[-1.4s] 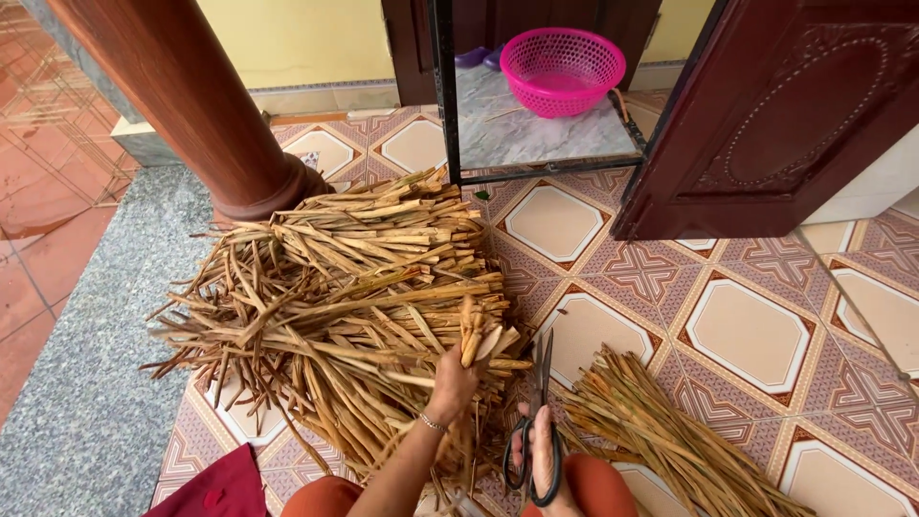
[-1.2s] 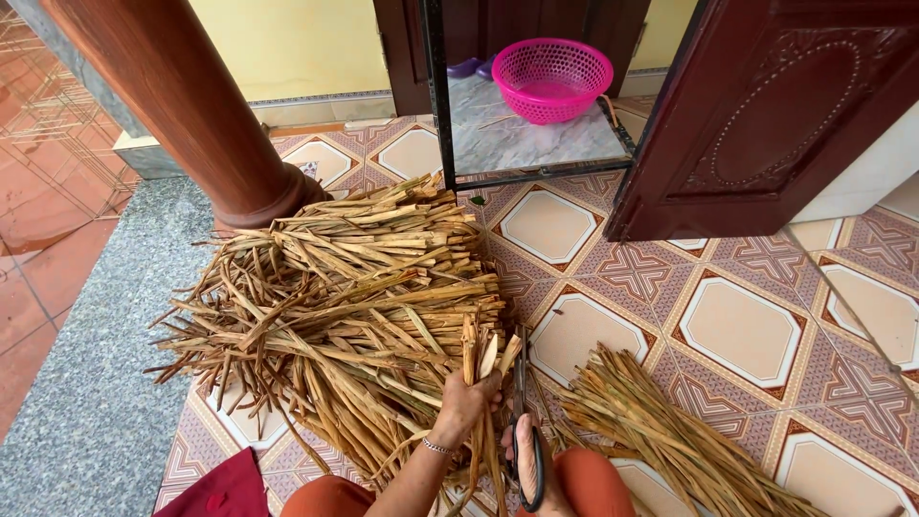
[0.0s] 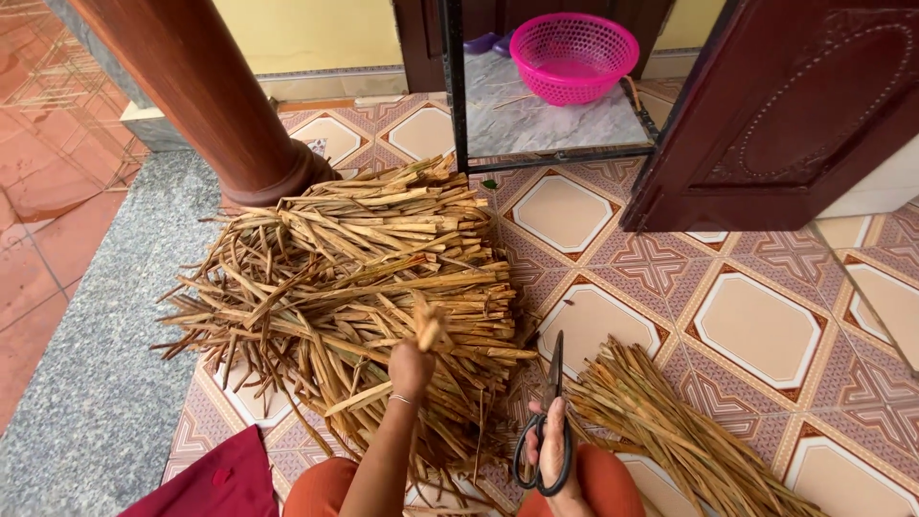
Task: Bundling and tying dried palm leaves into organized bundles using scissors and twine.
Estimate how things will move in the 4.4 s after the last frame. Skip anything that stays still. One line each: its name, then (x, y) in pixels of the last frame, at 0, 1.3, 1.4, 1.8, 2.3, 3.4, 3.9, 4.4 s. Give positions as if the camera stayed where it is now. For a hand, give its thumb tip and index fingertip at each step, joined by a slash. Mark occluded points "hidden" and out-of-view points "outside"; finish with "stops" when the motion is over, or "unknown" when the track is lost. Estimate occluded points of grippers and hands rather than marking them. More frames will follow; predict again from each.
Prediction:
black-handled scissors: (550, 419) (533, 419) (524, 417) (511, 421) (518, 422) (543, 412) (531, 418) (520, 419)
handful of dried palm leaves: (419, 359) (383, 371) (398, 371) (446, 403) (460, 403) (452, 364) (452, 400) (467, 395)
left hand: (425, 351)/(420, 347) (394, 369)/(384, 369) (412, 368)/(404, 371) (470, 382)/(468, 379) (489, 401)/(484, 390) (463, 361)/(461, 347) (477, 394)/(475, 379) (493, 387)/(495, 379)
right hand: (560, 403)/(526, 411) (539, 402)/(515, 405) (530, 404)/(509, 404) (517, 413)/(501, 405) (522, 410)/(504, 415) (553, 394)/(522, 407) (536, 404)/(522, 394) (533, 410)/(517, 406)

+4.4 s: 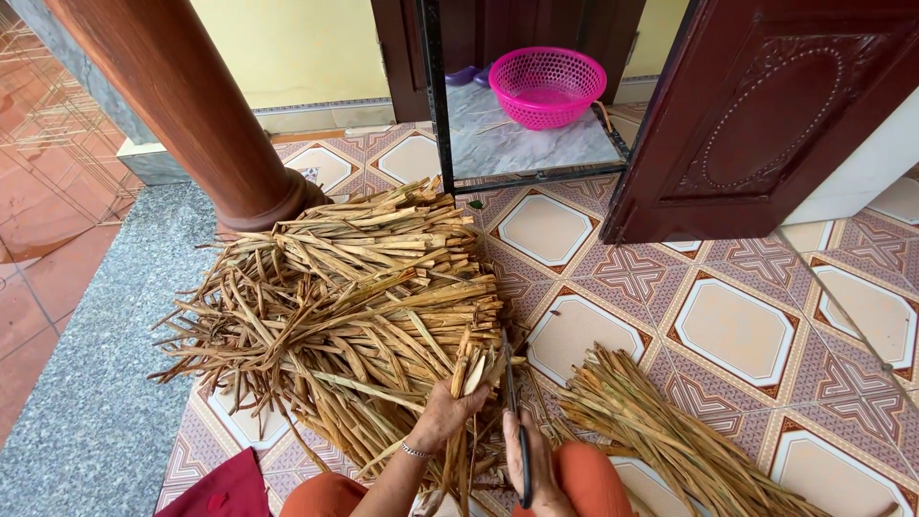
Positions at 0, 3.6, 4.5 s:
black-handled scissors: (515, 424) hidden (537, 413)
handful of dried palm leaves: (464, 402) (453, 409) (450, 362)
left hand: (488, 393)/(489, 386) (472, 393)/(474, 393) (447, 361)/(448, 349)

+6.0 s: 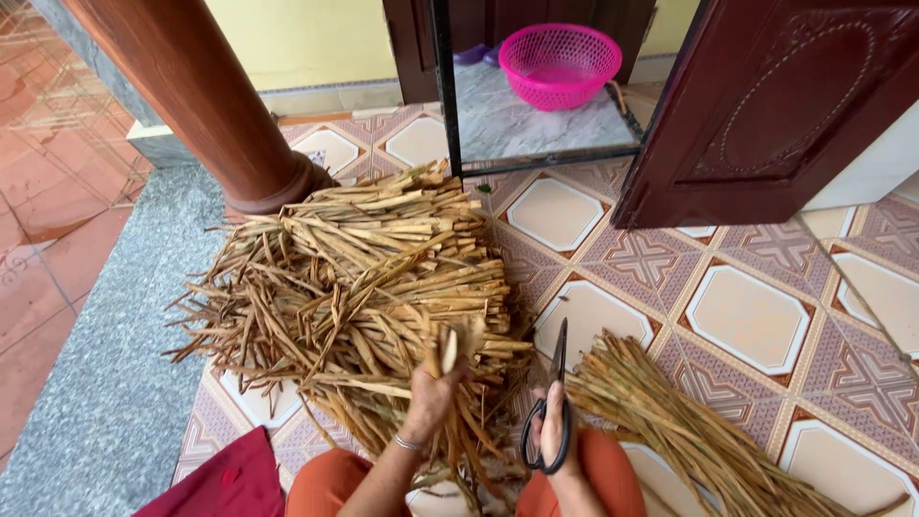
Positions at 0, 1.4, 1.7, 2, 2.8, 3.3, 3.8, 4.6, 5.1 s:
black-handled scissors: (551, 402) (563, 389) (542, 396) (538, 402) (562, 387) (539, 396) (532, 412) (545, 403) (533, 395)
handful of dried palm leaves: (448, 385) (461, 435) (469, 428) (456, 412) (456, 360) (468, 388) (466, 413) (425, 368) (448, 360)
left hand: (466, 363)/(465, 345) (483, 430)/(484, 413) (491, 425)/(489, 410) (468, 404)/(468, 394) (455, 363)/(458, 346) (487, 362)/(488, 365) (484, 393)/(485, 397) (437, 355)/(423, 356) (453, 348)/(448, 352)
right hand: (558, 386)/(532, 393) (535, 390)/(542, 378) (516, 403)/(528, 381) (519, 408)/(528, 389) (540, 390)/(550, 373) (540, 392)/(528, 380) (537, 408)/(522, 391) (546, 390)/(528, 403) (541, 382)/(527, 393)

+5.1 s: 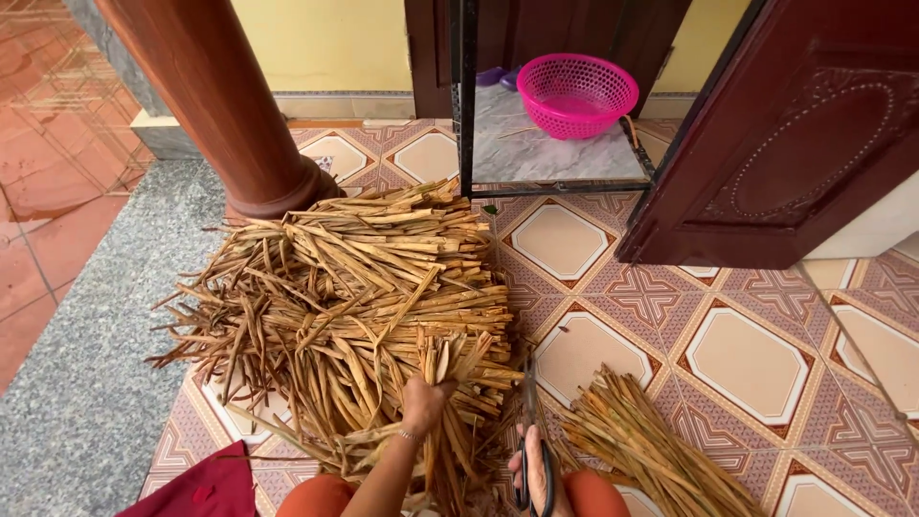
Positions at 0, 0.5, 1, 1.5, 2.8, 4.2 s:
black-handled scissors: (530, 438) (530, 441) (530, 444) (548, 453) (434, 514) outside
handful of dried palm leaves: (442, 391) (471, 429) (473, 439) (414, 311) (397, 238) (276, 143)
left hand: (449, 379)/(443, 382) (486, 425)/(483, 421) (487, 434)/(488, 419) (442, 286)/(439, 271) (384, 111)/(340, 92) outside

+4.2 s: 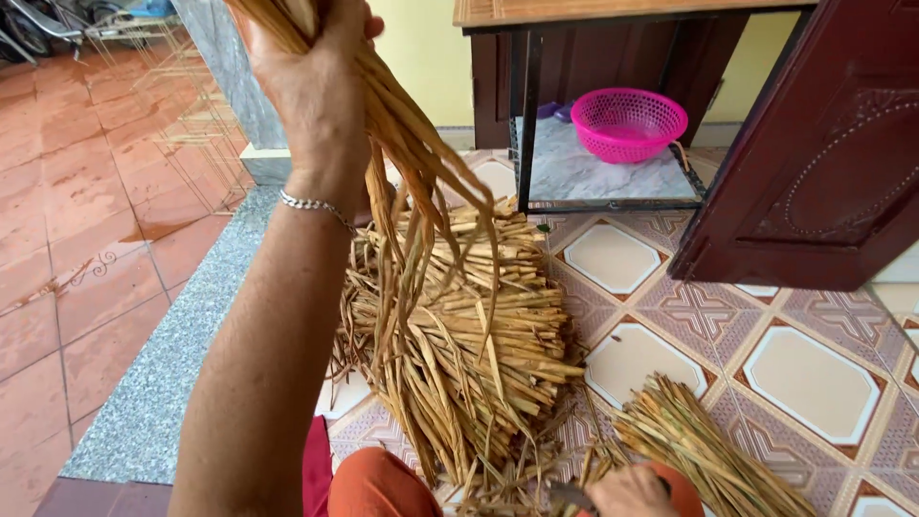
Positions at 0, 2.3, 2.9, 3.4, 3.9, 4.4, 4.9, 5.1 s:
black-handled scissors: (572, 495) (475, 426) (512, 441) (506, 375) (529, 424) (532, 396) (537, 413) (523, 352)
handful of dried palm leaves: (388, 136) (516, 147) (499, 138) (500, 129) (479, 137) (477, 132) (379, 140) (342, 163)
left hand: outside (449, 43)/(460, 35) (431, 33)/(444, 25) (444, 6)/(448, 4) (449, 3)/(446, 20) outside outside/(372, 0) (381, 120)/(360, 92)
right hand: outside (463, 421)/(479, 410) (499, 440)/(518, 432) (497, 383)/(523, 365) (522, 442)/(540, 421) (524, 412)/(538, 382) (533, 423)/(543, 420) (520, 376)/(534, 350)

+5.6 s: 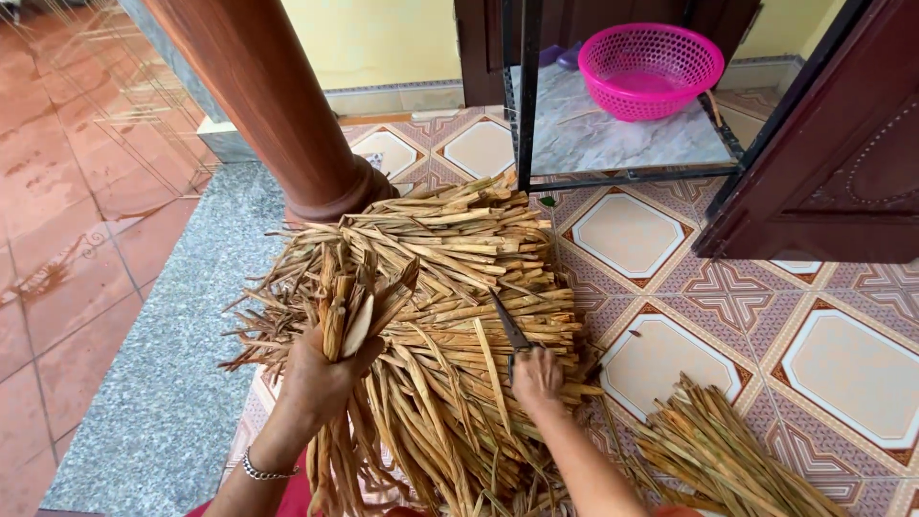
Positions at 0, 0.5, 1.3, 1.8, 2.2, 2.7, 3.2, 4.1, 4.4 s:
handful of dried palm leaves: (345, 366) (387, 364) (752, 316) (915, 470) outside outside hidden hidden hidden
long bundle of dried palm leaves: (725, 457) (725, 457) (725, 457) (725, 457) (725, 457) (725, 457) (752, 509) outside (711, 495)
single dried palm leaf strip: (490, 366) (473, 389) outside outside (802, 434) (709, 419) hidden hidden hidden
left hand: (380, 344)/(376, 332) (424, 346)/(417, 350) (828, 298)/(803, 267) (816, 384)/(825, 378) (679, 480)/(678, 489) (689, 490)/(665, 503) (717, 485)/(710, 493) (705, 488)/(661, 489) (705, 469)/(668, 469)
right hand: (518, 369)/(524, 360) (491, 400)/(490, 393) outside outside (800, 453)/(806, 447) (710, 422)/(715, 418) (731, 463)/(723, 478) (733, 511)/(723, 513) (717, 483)/(721, 490)

